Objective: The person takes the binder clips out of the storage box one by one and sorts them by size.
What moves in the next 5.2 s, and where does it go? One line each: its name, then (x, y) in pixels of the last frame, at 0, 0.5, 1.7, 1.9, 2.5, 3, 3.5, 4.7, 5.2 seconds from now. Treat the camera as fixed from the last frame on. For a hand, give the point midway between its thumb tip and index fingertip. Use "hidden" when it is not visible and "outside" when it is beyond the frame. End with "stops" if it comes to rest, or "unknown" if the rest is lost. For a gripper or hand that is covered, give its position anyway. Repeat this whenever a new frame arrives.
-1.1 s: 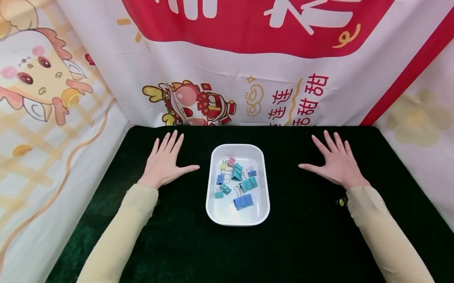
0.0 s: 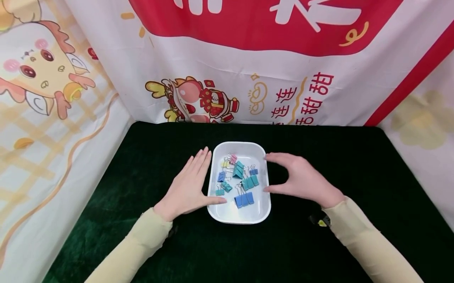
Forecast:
large blue binder clip: (244, 200) (244, 200) (238, 199) (240, 192) (270, 162) (292, 164) (294, 157) (289, 153) (289, 153)
left hand: (214, 175) (221, 193) unknown
right hand: (261, 174) (243, 197) (236, 200) (240, 194) (271, 166) (293, 166) (295, 159) (289, 147) (272, 155)

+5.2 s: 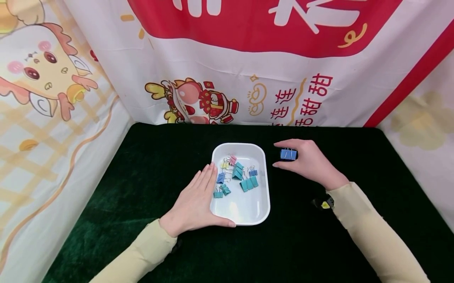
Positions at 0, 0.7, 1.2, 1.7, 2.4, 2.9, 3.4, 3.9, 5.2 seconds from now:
large teal binder clip: (249, 183) (249, 183) (249, 183) (243, 187) (241, 187) (241, 185) (243, 182) (248, 177) (285, 163)
right hand: (271, 156) (249, 175) (246, 180) (244, 187) (241, 188) (241, 188) (244, 184) (249, 179) (287, 166)

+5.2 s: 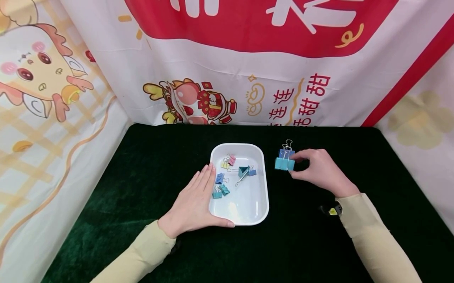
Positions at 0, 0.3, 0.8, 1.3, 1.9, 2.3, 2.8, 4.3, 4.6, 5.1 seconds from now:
large teal binder clip: (284, 164) (298, 165) (314, 163) (314, 156) stops
right hand: (286, 166) (299, 168) (315, 167) (314, 159) (314, 156) (316, 148) (300, 145) (237, 174) stops

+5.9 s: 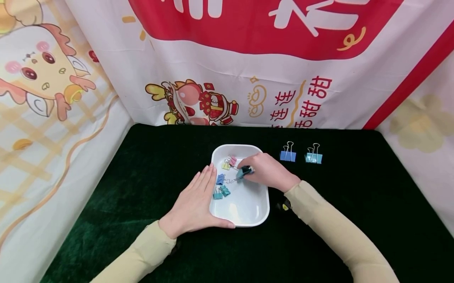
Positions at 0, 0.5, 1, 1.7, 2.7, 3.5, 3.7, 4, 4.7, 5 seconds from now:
large teal binder clip: (243, 172) (247, 167) (255, 161) (270, 158) (306, 162) (331, 164) (338, 166) (346, 167) (344, 160) (341, 157)
right hand: (238, 174) (242, 170) (251, 162) (268, 159) (303, 161) (329, 163) (335, 164) (343, 165) (342, 158) (339, 154)

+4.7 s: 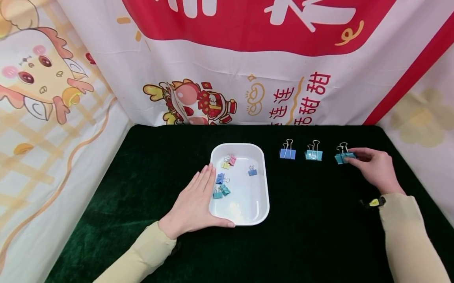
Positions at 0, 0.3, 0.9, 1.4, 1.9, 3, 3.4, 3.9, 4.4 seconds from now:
right hand: (342, 154) (339, 151) (338, 151) (341, 150) (344, 132) (272, 153) (252, 166) (233, 178) (224, 185)

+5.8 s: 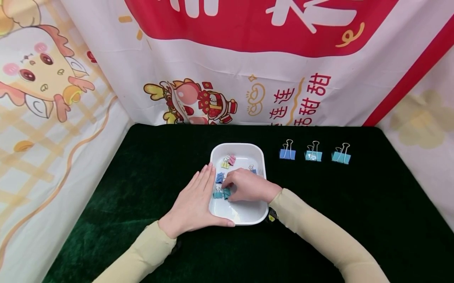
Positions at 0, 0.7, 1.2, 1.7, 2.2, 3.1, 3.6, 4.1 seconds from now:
small teal binder clip: (226, 193) (231, 184) (237, 179) (259, 161) (277, 158) (289, 171) stops
right hand: (220, 194) (225, 185) (231, 181) (254, 164) (276, 159) (287, 170) stops

